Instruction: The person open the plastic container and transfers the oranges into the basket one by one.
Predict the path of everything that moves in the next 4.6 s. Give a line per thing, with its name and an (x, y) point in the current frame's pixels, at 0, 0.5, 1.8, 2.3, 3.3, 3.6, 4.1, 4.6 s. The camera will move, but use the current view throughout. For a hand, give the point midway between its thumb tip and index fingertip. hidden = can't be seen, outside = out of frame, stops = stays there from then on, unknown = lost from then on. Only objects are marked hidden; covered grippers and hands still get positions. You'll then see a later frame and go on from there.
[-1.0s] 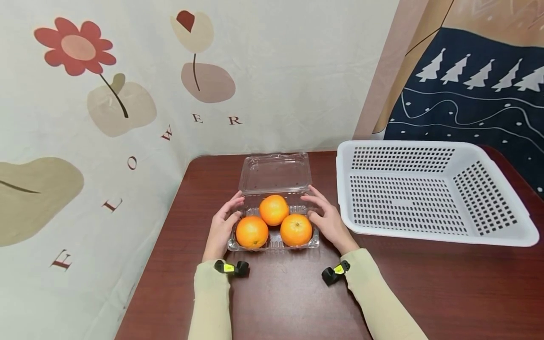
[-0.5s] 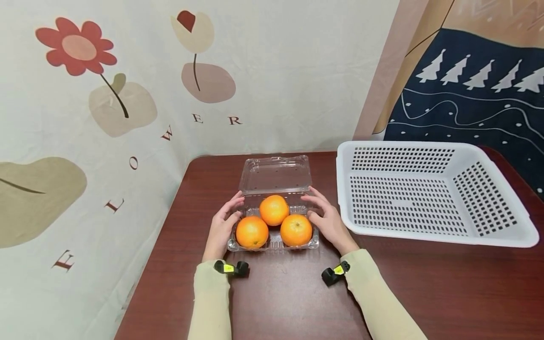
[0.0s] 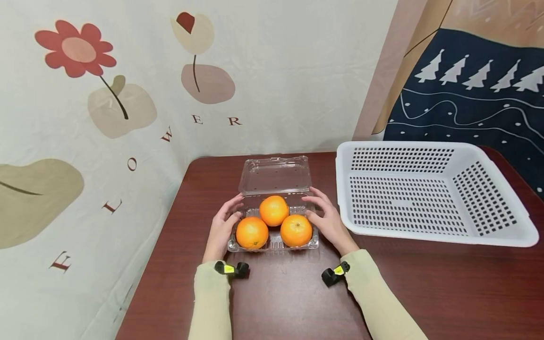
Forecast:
right hand: (297, 206) (300, 202) (296, 201) (287, 210) (281, 218) (278, 222) (275, 231) (275, 232)

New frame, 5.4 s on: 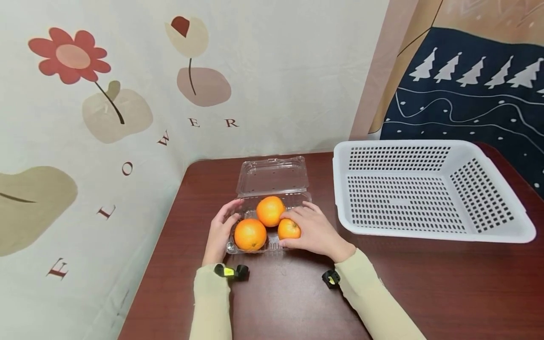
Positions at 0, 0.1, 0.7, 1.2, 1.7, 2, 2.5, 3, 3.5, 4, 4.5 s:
orange: (291, 231) (291, 230) (291, 230) (291, 232) (292, 229) (292, 224) (294, 221) (294, 221) (293, 222) (298, 221) (307, 218)
right hand: (273, 233) (273, 231) (273, 228) (273, 230) (274, 229) (274, 225) (276, 220) (275, 221) (275, 222) (278, 221) (288, 217)

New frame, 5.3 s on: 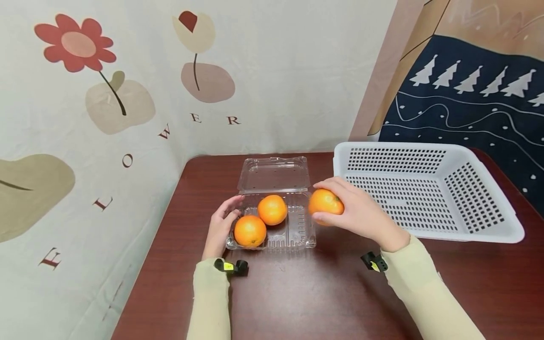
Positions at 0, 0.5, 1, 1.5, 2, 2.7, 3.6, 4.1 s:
orange: (326, 205) (332, 201) (341, 194) (352, 188) (362, 183) (372, 170) (381, 164) (389, 163)
right hand: (307, 204) (313, 201) (322, 194) (334, 185) (344, 178) (354, 165) (363, 159) (373, 157)

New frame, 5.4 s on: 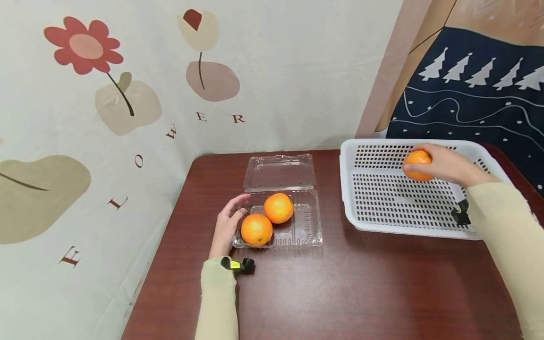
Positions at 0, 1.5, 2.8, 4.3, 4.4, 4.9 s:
orange: (419, 165) (429, 177) (432, 180) stops
right hand: (403, 158) (417, 169) (418, 171) (409, 169) (407, 169) (407, 163)

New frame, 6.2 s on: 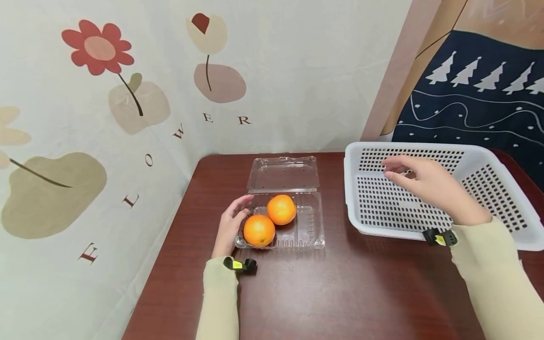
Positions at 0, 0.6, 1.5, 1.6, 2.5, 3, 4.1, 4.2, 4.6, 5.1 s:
right hand: (377, 172) (364, 177) (339, 190) (336, 191) (320, 194) (311, 197) (298, 203) (297, 203) (292, 206) (286, 208)

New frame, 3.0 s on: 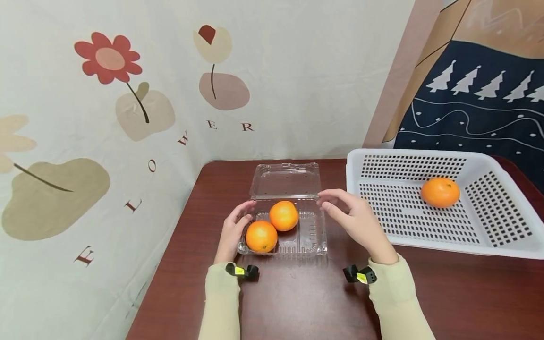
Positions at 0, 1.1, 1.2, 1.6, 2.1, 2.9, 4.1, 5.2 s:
right hand: (314, 202) (301, 208) (299, 209) (295, 211) (289, 213) (284, 218) (275, 224) (276, 223)

